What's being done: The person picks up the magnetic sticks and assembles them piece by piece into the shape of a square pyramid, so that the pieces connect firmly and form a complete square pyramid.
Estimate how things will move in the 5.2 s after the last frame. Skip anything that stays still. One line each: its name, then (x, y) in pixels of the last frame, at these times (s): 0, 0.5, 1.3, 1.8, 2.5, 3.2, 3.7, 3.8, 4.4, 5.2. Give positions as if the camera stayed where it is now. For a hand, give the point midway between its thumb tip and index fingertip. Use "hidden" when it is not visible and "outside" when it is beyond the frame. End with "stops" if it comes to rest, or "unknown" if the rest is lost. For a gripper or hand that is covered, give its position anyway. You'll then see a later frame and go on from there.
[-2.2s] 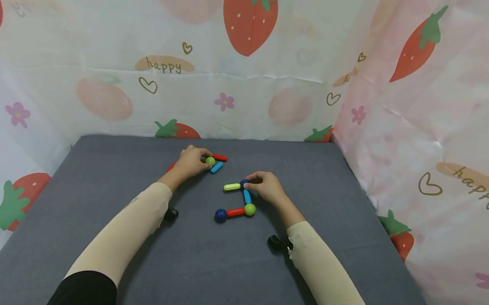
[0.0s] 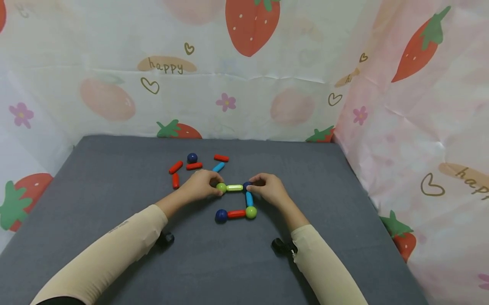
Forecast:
light blue magnetic stick: (219, 168) (219, 168) (219, 168) (220, 167) (219, 167) (215, 167) (212, 186) (212, 192) (216, 198) (220, 200)
left hand: (223, 186) (223, 186) (218, 167) (219, 165) (219, 166) (214, 169) (211, 188) (210, 193) (214, 199) (219, 202)

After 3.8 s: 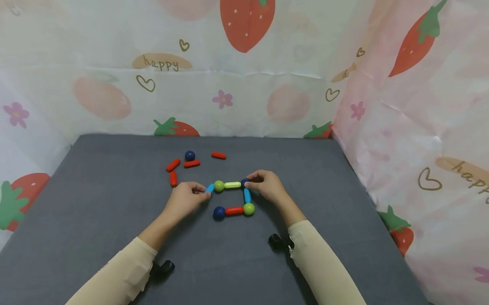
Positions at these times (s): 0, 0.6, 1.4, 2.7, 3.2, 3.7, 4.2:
light blue magnetic stick: (209, 190) (213, 195) (218, 198) stops
left hand: (208, 190) (212, 196) (217, 200) (218, 202) (217, 200) (212, 177) (216, 157)

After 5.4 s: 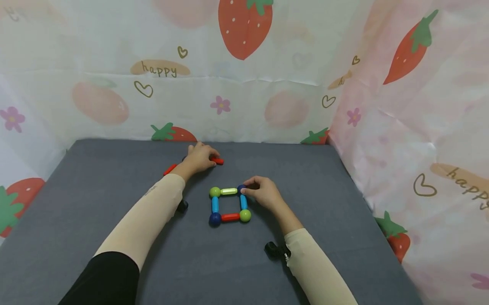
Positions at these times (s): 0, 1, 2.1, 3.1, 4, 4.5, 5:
red magnetic stick: (217, 161) (217, 156) (212, 199) (212, 210) stops
left hand: (218, 160) (218, 157) (213, 197) (213, 208) stops
right hand: (240, 185) (239, 185) (239, 185) (236, 185) (236, 184) (239, 188) (240, 205)

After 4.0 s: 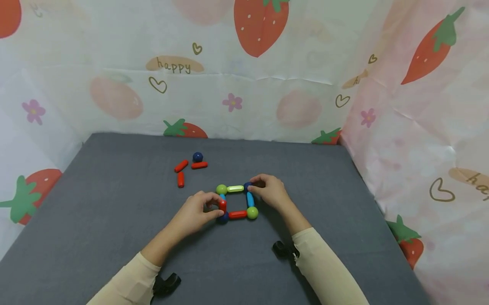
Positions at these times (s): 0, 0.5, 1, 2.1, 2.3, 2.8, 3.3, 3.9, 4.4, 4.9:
left hand: (223, 205) (223, 205) (223, 205) (220, 202) (216, 196) (193, 175) (183, 171) (187, 176) (186, 177) (188, 172)
right hand: (246, 182) (249, 186) (249, 203) (249, 209) stops

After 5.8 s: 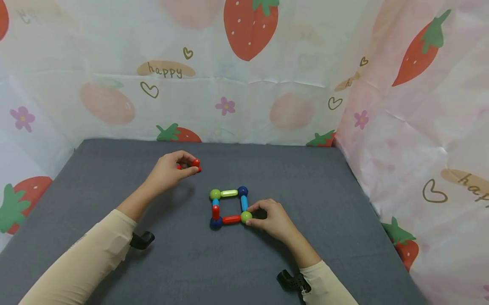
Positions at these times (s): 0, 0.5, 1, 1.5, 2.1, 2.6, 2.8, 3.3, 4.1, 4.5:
green magnetic ball: (215, 195) (215, 195) (215, 195) (215, 195) (215, 196) (208, 208) (207, 214) (214, 220) (221, 224) (227, 222)
light blue magnetic stick: (215, 202) (215, 202) (215, 202) (215, 202) (216, 205) (217, 217) (220, 219) (229, 218) (233, 216) (238, 212)
red magnetic stick: (215, 213) (215, 213) (215, 213) (215, 213) (217, 214) (229, 218) (234, 217) (243, 210) (247, 204) (250, 200)
red magnetic stick: (196, 164) (209, 174) (215, 185) (215, 185) (214, 186) (205, 199) (205, 205) (212, 212) (218, 216) (224, 215)
left hand: (199, 166) (210, 174) (215, 183) (215, 183) (216, 190) (208, 204) (207, 209) (213, 216) (218, 218) (224, 218)
right hand: (243, 213) (244, 213) (244, 213) (244, 213) (245, 211) (243, 199) (241, 194) (236, 187) (239, 182) (249, 196)

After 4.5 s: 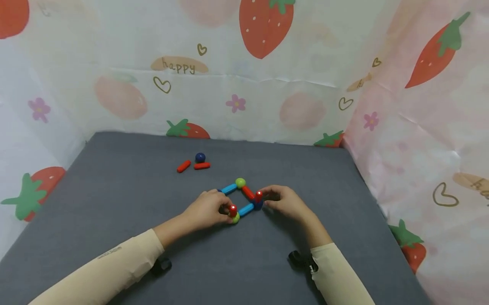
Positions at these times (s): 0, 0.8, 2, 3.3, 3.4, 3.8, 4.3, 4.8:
green magnetic ball: (235, 218) (244, 216) (248, 213) (248, 213) (248, 213) (248, 213) (248, 213) (252, 212)
light blue magnetic stick: (246, 209) (254, 204) (253, 197) stops
red magnetic stick: (258, 197) (262, 189) (259, 182) stops
red magnetic stick: (232, 211) (245, 209) (250, 206) (250, 206) (250, 206) (250, 206) (250, 206) (254, 206)
red magnetic stick: (184, 166) (184, 166) (185, 165) (187, 158) (192, 160) (209, 177) (221, 194) (223, 201)
left hand: (232, 214) (228, 197) (186, 162) (191, 161) (195, 163) (210, 178) (221, 193) (222, 199)
right hand: (257, 194) (256, 190) (252, 184) stops

